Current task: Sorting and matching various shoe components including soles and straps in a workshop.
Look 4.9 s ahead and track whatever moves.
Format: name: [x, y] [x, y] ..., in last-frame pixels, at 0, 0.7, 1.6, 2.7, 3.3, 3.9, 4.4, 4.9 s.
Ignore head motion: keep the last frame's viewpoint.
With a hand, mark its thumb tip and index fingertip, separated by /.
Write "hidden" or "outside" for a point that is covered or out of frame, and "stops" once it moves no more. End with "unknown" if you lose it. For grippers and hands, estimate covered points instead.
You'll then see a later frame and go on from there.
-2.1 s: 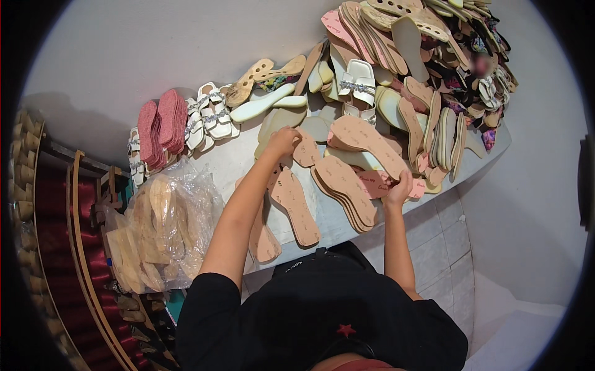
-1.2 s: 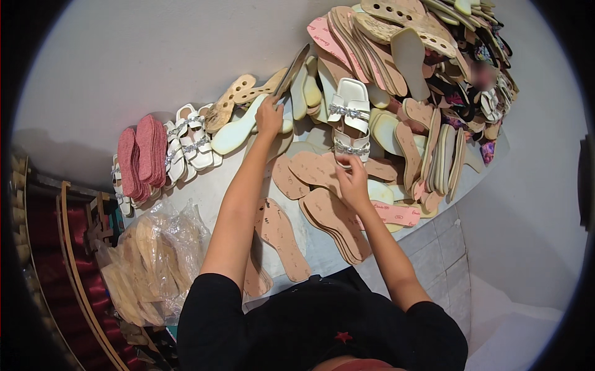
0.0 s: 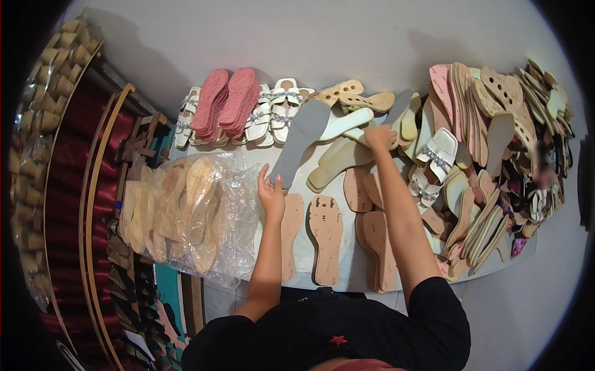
tan insole with grey back: [299, 144] [290, 173] [312, 219] [328, 233] [326, 235] [328, 233] [325, 227] [325, 227]
tan insole with grey back: [396, 110] [405, 102] [368, 207] [359, 227] [343, 236] [352, 190] [324, 206] [286, 229]
left hand: [279, 177]/[271, 166] [285, 219]/[278, 215] [312, 258]/[290, 239] [316, 258]/[319, 239] [328, 282]/[322, 245] [320, 232]/[311, 213] [309, 228]/[306, 215] [278, 225]/[271, 213]
right hand: [373, 125]/[391, 122] [395, 115]/[404, 117] [348, 237]/[368, 226] [349, 246]/[343, 243] [343, 248]/[342, 242] [346, 221]/[345, 212] [319, 241]/[341, 222] [309, 249]/[318, 237]

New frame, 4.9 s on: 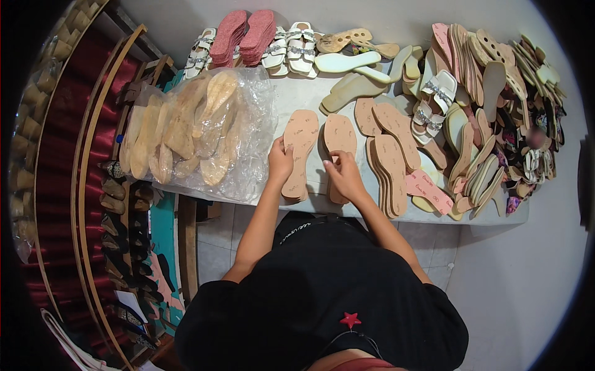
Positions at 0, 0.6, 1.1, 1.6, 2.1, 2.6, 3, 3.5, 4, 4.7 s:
tan insole with grey back: [298, 152] [298, 150] [287, 157] stops
stack of pink soles: [228, 38] [228, 38] [228, 38] [228, 38] [235, 39] [237, 40] [205, 34] [207, 42] stops
stack of pink soles: [258, 37] [258, 37] [258, 37] [258, 37] [259, 36] [256, 35] [231, 35] [235, 37] [229, 34] [229, 40]
left hand: [291, 147]/[284, 137] [308, 159]/[298, 137] [257, 117]/[260, 103] [179, 28]/[188, 26] [228, 41]/[225, 47] [230, 43]/[237, 54] [197, 39]/[209, 47] [195, 47]/[207, 54] [200, 50]/[210, 56] [205, 53]/[205, 57]
right hand: [326, 164]/[333, 155] [340, 156]/[342, 153] [331, 138]/[331, 134] [291, 69]/[295, 62] [260, 36]/[266, 48] [256, 36]/[256, 48] [232, 41]/[232, 51] [233, 46]/[231, 57] [228, 45]/[226, 55] [238, 43]/[251, 53]

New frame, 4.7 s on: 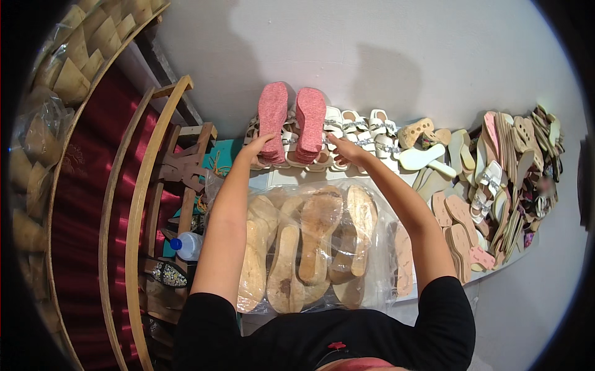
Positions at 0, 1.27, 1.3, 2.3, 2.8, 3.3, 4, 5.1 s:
tan insole with grey back: [435, 243] [435, 243] [435, 243] [435, 243] [430, 250] [435, 253] [448, 264] [448, 264]
tan insole with grey back: [403, 259] [403, 259] [403, 259] [403, 259] [403, 259] [405, 252] [393, 248] [405, 256]
stack of pink soles: [310, 123] [321, 121] stops
white sandal with silver straps: [486, 191] [486, 191] [486, 191] [486, 191] [486, 191] [486, 191] [486, 191] [443, 162]
left hand: [276, 134]/[267, 136] [277, 129]/[272, 136] [276, 130]/[271, 136] [408, 106]/[406, 89] [464, 213]/[454, 204] [406, 277]/[388, 265] [392, 265]/[376, 254] [442, 257]/[439, 238]
right hand: [329, 133]/[332, 142] [322, 133]/[317, 144] [320, 133]/[317, 146] [442, 219]/[446, 217] [422, 253]/[426, 249] [416, 253]/[418, 254] [454, 224]/[466, 219] [452, 169]/[449, 169]

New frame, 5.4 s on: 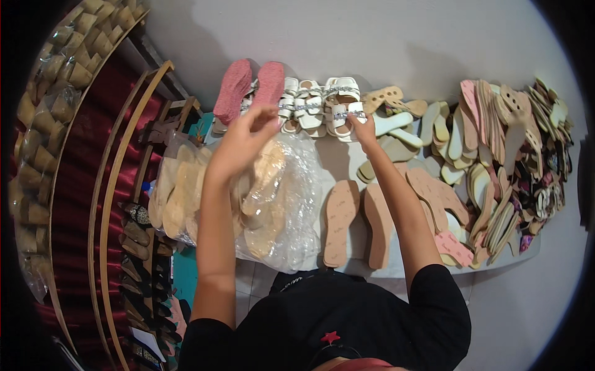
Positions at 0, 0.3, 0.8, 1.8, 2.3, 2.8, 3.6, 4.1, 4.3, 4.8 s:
stack of pink soles: [232, 90] [232, 90] [232, 90] [234, 93] [233, 92] [229, 61] [385, 144] [385, 148] [382, 148] [400, 151]
stack of pink soles: [268, 88] [267, 90] [269, 93] [369, 113] [400, 148] [417, 162] [420, 179] [414, 180] stops
white sandal with silver straps: [345, 108] [323, 100] [317, 93] [320, 100] [320, 100] [320, 100] [320, 100] [320, 100] [320, 100] hidden
left hand: [278, 123]/[279, 112] [263, 95]/[255, 98] [264, 101]/[265, 112] [230, 99]/[230, 110] [225, 93]/[227, 106] [217, 72]/[227, 79] [386, 147]/[384, 154] [390, 155]/[387, 165] [383, 150]/[383, 158] [415, 146]/[389, 129]
right hand: [349, 113]/[359, 113] [321, 106]/[333, 103] [302, 101]/[316, 91] [359, 120]/[357, 122] [401, 151]/[395, 150] [426, 172]/[420, 174] [424, 179]/[413, 181] [412, 187]/[426, 191] [423, 198]/[433, 198] [470, 241]/[473, 237]

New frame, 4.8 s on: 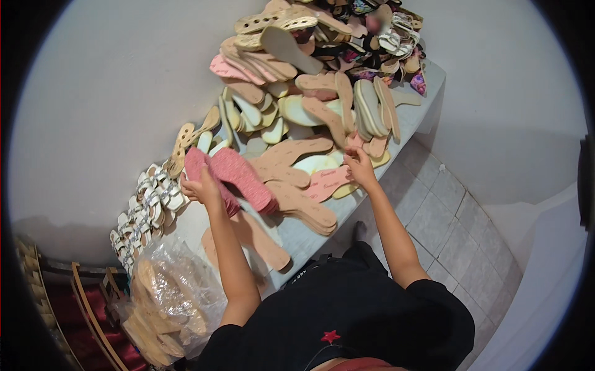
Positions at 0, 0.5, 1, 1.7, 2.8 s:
left hand: [207, 165]/[184, 176] [351, 106]/[340, 100] [387, 75]/[386, 77] [380, 49]/[378, 53] [391, 56]/[386, 56]
right hand: [343, 156]/[345, 149] [421, 115]/[419, 113] [415, 83]/[412, 83] [401, 42]/[400, 51] [398, 41]/[399, 50]

